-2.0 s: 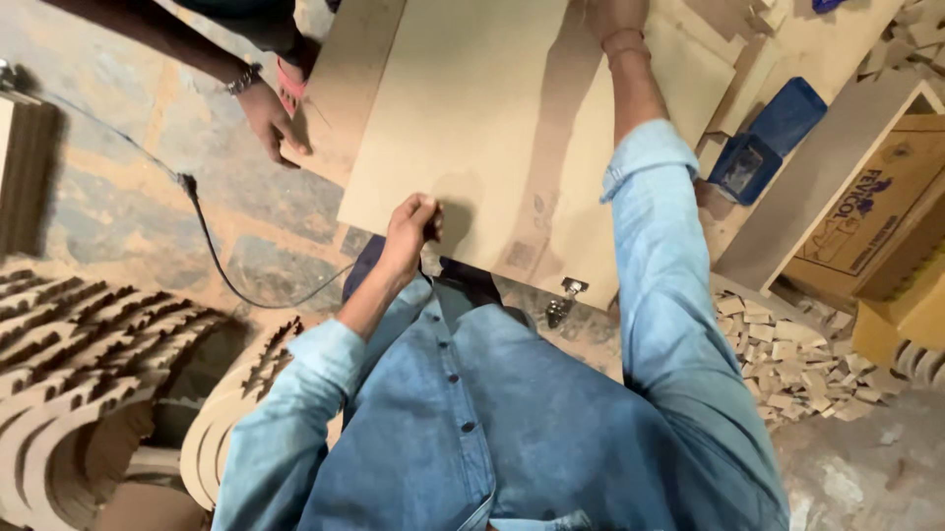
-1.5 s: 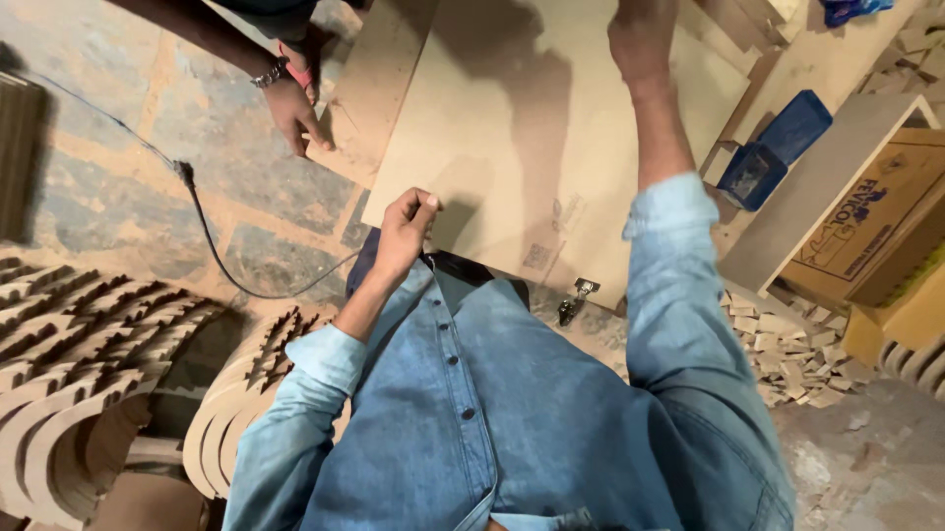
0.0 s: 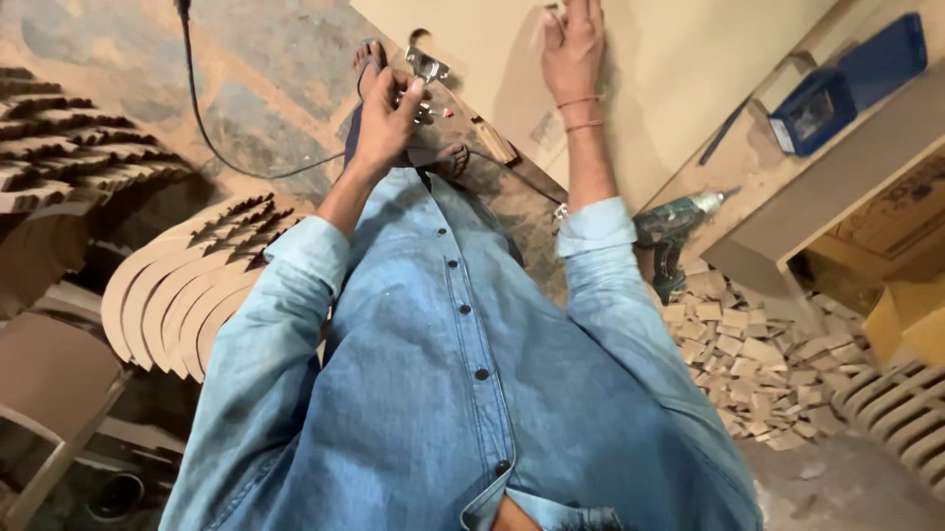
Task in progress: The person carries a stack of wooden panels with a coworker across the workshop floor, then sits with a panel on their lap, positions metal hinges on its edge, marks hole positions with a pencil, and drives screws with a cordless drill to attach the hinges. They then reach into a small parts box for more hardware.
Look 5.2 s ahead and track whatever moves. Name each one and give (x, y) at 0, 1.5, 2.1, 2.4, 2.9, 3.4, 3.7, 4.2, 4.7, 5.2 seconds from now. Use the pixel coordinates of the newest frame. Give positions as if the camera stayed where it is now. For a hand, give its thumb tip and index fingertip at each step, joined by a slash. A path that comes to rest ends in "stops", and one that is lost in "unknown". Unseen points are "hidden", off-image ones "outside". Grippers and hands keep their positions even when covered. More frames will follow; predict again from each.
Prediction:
metal cabinet hinge: (425, 77) (429, 63) (431, 69) (417, 77) (402, 63) (403, 62) (405, 62) (408, 61) (407, 60) (414, 68)
teal and black power drill: (672, 226) (672, 226) (672, 226) (672, 226) (672, 226) (672, 226) (672, 226) (673, 224) (669, 235) (586, 276)
small dark screw: hidden (448, 57) hidden hidden hidden hidden (715, 202) (735, 194) (715, 221) (688, 256)
left hand: (421, 88)/(419, 94) (425, 72)/(412, 79) (425, 80)/(409, 83) (408, 88)/(402, 89) (398, 68)/(392, 70) (400, 66)/(391, 69) (400, 68)/(393, 70) (402, 66)/(398, 69) (402, 64)/(396, 68) (408, 79)/(402, 79)
right hand: (551, 22)/outside (457, 65)/(453, 48) (467, 66)/(465, 58) (742, 176)/(748, 169) (734, 179)/(725, 185) (724, 185)/(716, 193) (727, 195)/(718, 197) (656, 252)/(691, 231) (640, 253)/(683, 244) (576, 296)/(614, 296)

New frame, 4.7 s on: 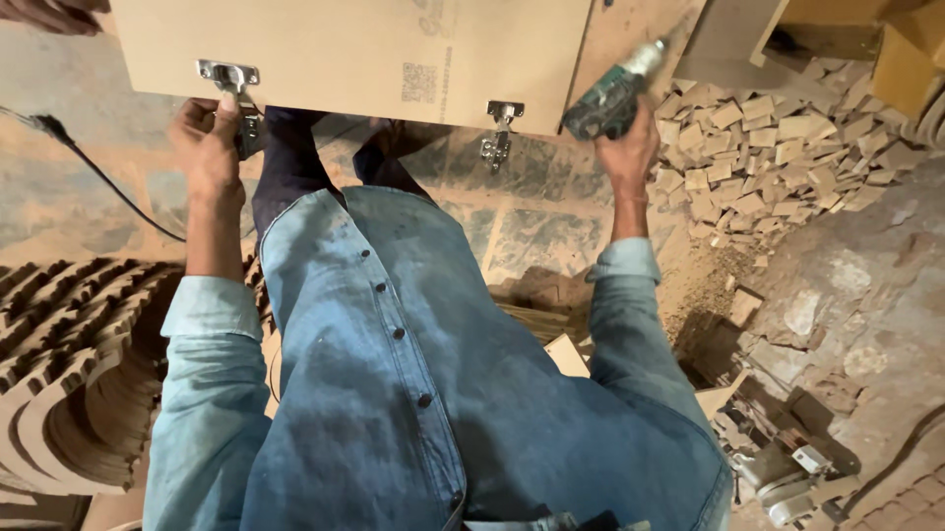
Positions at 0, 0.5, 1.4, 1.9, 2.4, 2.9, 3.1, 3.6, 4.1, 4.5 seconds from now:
metal cabinet hinge: (232, 86) (248, 87) (260, 93) (260, 91) (266, 84) stops
teal and black power drill: (611, 97) (521, 218) (254, 222) (301, 218) (280, 182) (266, 172) (250, 170) (264, 168) (285, 162) (249, 154)
small dark screw: (652, 56) (630, 125) (304, 70) (300, 85) (267, 86) (259, 82) (250, 79) (263, 80) (279, 79) hidden
left hand: (229, 95)/(229, 101) (249, 102)/(246, 104) (263, 107)/(258, 109) (261, 104)/(257, 106) (266, 98)/(260, 108) (270, 102)/(263, 113) stops
right hand: (599, 124)/(639, 90) (538, 224)/(572, 207) (330, 234)/(331, 191) (354, 251)/(356, 202) (334, 212)/(339, 201) (330, 206)/(336, 195) (321, 204)/(327, 192) (329, 202)/(340, 186) (345, 200)/(355, 193) (328, 199)/(335, 180)

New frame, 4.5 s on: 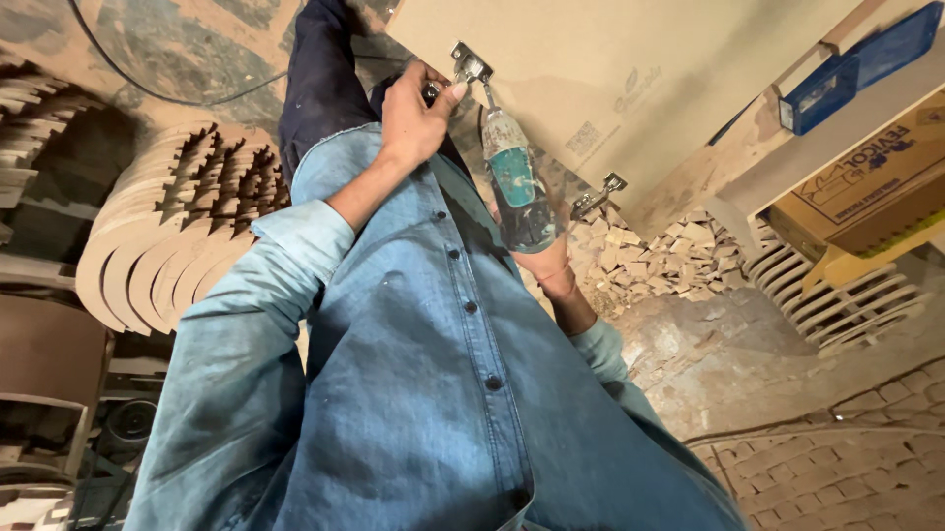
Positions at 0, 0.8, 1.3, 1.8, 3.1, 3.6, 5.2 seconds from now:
teal and black power drill: (514, 178) (534, 170) (537, 166) (541, 161) (530, 142) (532, 141) (486, 213)
left hand: (462, 89)/(438, 86) (464, 88)/(444, 85) (465, 90)/(442, 87) (466, 91)/(443, 90) (468, 86)/(448, 82) (470, 83)/(450, 76) outside
right hand: (490, 205)/(501, 191) (510, 202)/(518, 195) (513, 201)/(522, 189) (518, 201)/(524, 183) (517, 184)/(525, 144) (521, 175)/(526, 141) (485, 244)/(503, 209)

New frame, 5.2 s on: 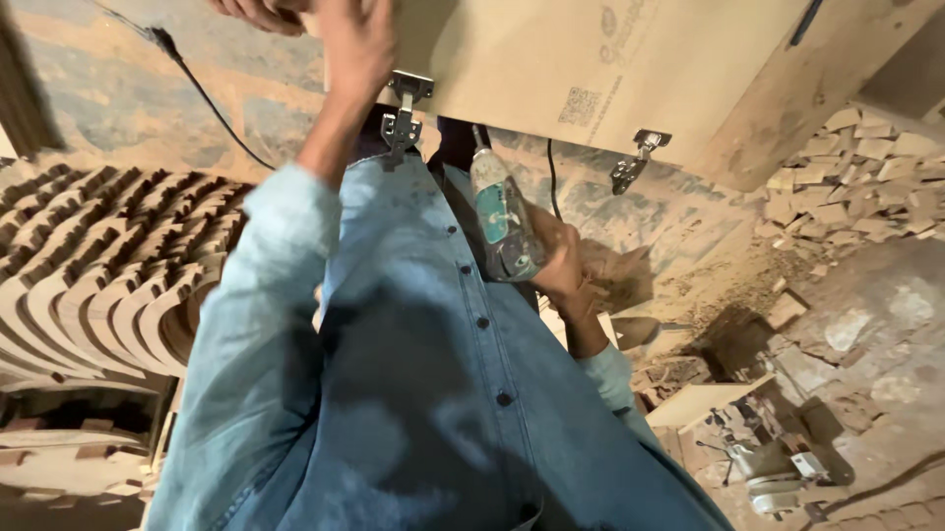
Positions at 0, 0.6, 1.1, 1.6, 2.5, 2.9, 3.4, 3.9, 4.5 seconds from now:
teal and black power drill: (502, 214) (519, 216) (563, 223) (498, 257) (447, 207) (452, 191) (451, 183) (446, 168) (410, 120)
left hand: outside (370, 127)/(359, 125) (442, 139)/(437, 137) (459, 138)/(458, 152) (412, 103)/(425, 110) (423, 99)/(437, 106) (425, 98)/(437, 111) (394, 92)/(405, 94) (449, 197)/(451, 176)
right hand: (508, 247)/(522, 204) (519, 245)/(537, 209) (564, 236)/(589, 216) (512, 267)/(522, 232) (453, 235)/(463, 190) (447, 221)/(459, 184) (442, 218)/(455, 185) (439, 200)/(446, 164) (455, 198)/(463, 173)

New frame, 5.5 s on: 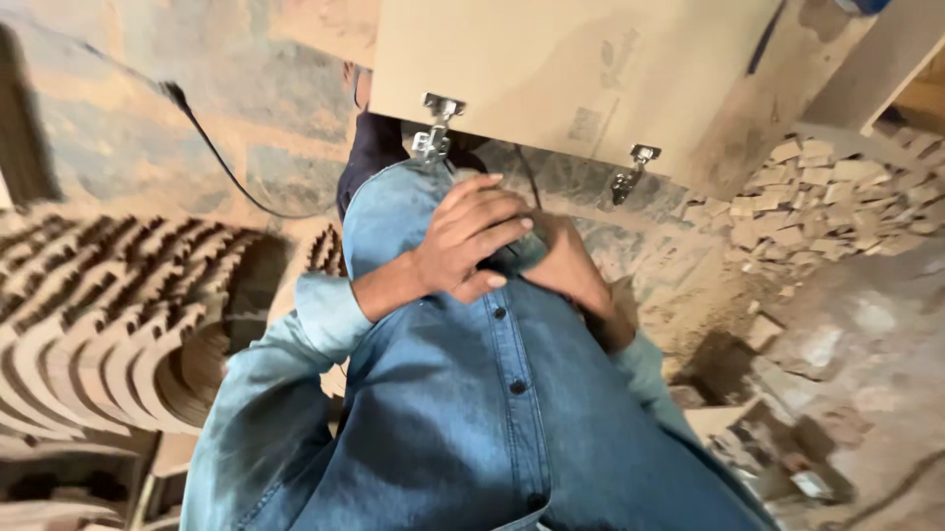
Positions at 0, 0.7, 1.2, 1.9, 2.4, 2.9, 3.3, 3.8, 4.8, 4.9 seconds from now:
teal and black power drill: (517, 248) (723, 167) hidden hidden hidden hidden hidden (764, 129) stops
wooden panel with two round holes: hidden hidden hidden (572, 407) (590, 403) (618, 407) (622, 399) (748, 393) (596, 201) (558, 144)
left hand: (511, 267)/(523, 220) (589, 261)/(603, 251) (563, 248)/(575, 244) (573, 309)/(574, 304) (575, 300)/(571, 289) (593, 374)/(592, 354) (596, 366)/(585, 355) (628, 339)/(625, 317) (323, 260)/(333, 213) (333, 227)/(330, 190)
right hand: (509, 252)/(513, 229) (689, 187)/(733, 178) (661, 169)/(689, 173) (567, 357)/(563, 348) (595, 368)/(600, 357) (572, 382)/(575, 370) (568, 423)/(566, 412) (621, 393)/(625, 382) (541, 249)/(523, 255) (549, 265)/(537, 266)

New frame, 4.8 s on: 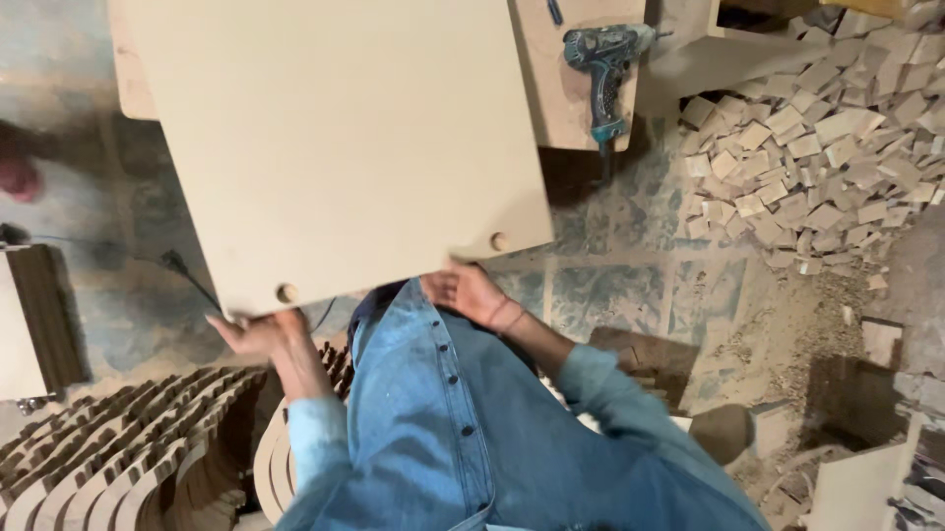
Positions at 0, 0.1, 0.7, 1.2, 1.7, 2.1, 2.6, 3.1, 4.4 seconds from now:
wooden panel with two round holes: (340, 118) (334, 110) (334, 19) (355, 7) outside stops
small rectangular wooden block: hidden hidden outside (487, 63) (440, 172) (483, 167) (494, 170) (473, 172) (377, 153)
dark blue pencil: (554, 10) (554, 10) hidden hidden hidden (541, 80) (520, 68) (464, 134) (480, 32)
left hand: (201, 318)/(218, 277) (207, 283)/(214, 257) (234, 190)/(235, 191) (291, 173)/(289, 163) (449, 170)/(439, 170) (479, 158)/(460, 161) (492, 153)/(467, 157) (490, 147)/(462, 150) (352, 142)/(341, 153)
right hand: (451, 262)/(436, 274) (458, 273)/(448, 278) outside outside (473, 173)/(456, 144) (513, 65)/(513, 76) (497, 59)/(497, 52) (488, 129)/(474, 121) (436, 16)/(429, 24)

